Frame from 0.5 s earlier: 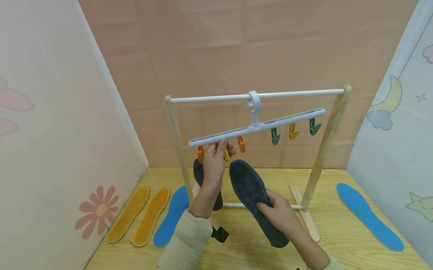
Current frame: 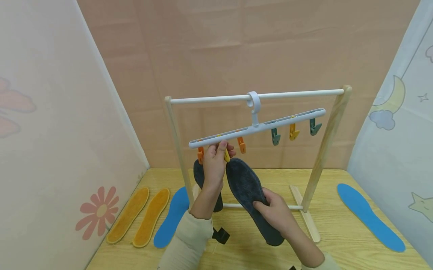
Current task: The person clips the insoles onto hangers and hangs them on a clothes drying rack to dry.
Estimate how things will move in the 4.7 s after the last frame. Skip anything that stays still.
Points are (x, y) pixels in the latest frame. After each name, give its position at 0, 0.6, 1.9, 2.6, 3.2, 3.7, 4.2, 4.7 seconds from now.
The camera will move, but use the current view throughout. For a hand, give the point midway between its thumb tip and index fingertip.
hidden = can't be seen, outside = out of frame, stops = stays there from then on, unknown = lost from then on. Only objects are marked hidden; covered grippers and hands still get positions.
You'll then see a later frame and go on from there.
black insole: (253, 200) (252, 199) (248, 194) (250, 195) (250, 196) (250, 194) (247, 190) (242, 186)
left hand: (230, 142) (230, 141) (230, 142) (231, 142) (229, 143) (226, 145) (226, 153) (225, 161)

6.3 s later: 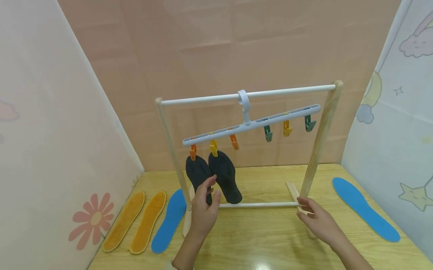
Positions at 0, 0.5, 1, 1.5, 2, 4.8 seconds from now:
left hand: (221, 185) (228, 181) (233, 168) (240, 156) (241, 151) (243, 137)
right hand: (301, 207) (317, 210) (331, 208) (338, 207) (341, 208) unknown

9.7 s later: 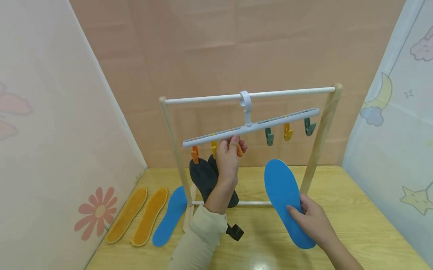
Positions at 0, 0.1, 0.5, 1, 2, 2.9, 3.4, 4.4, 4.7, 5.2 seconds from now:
blue insole: (289, 204) (287, 204) (283, 202) (274, 200) (264, 196) (259, 193) (257, 190) (256, 193) (254, 192) (250, 187)
left hand: (241, 136) (241, 136) (241, 135) (241, 136) (241, 135) (241, 135) (241, 135) (241, 137) (242, 141) (242, 160)
right hand: (293, 205) (291, 204) (286, 202) (277, 200) (268, 197) (262, 193) (259, 190) (258, 191) stops

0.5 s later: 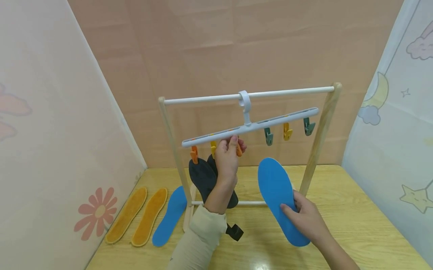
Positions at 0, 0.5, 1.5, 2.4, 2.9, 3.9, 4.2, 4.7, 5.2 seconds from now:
blue insole: (283, 202) (273, 200) (264, 196) (259, 193) (257, 190) (256, 192) (254, 191) (249, 187) (240, 184)
left hand: (240, 135) (241, 135) (241, 135) (240, 135) (240, 135) (240, 137) (241, 141) (241, 160) (236, 169)
right hand: (286, 201) (277, 200) (268, 197) (262, 193) (259, 189) (258, 190) (257, 190) (255, 189) (299, 157)

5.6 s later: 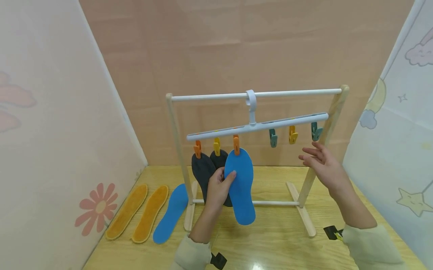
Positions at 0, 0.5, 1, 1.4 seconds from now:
left hand: (237, 171) (235, 172) (237, 175) (242, 179)
right hand: (315, 148) (315, 139) (321, 123) (319, 126)

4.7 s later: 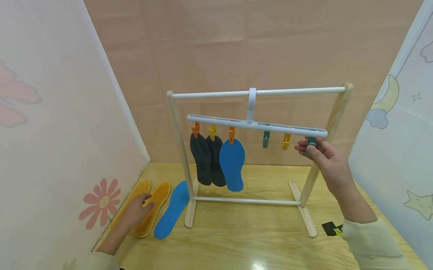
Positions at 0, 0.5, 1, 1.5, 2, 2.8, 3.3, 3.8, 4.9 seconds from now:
orange insole: (130, 202) (130, 202) (128, 209) (131, 209) (129, 210) (135, 209) (136, 208) (136, 208) (141, 208)
left hand: (153, 203) (140, 199) (131, 205) (133, 207) (130, 211) (138, 208) unknown

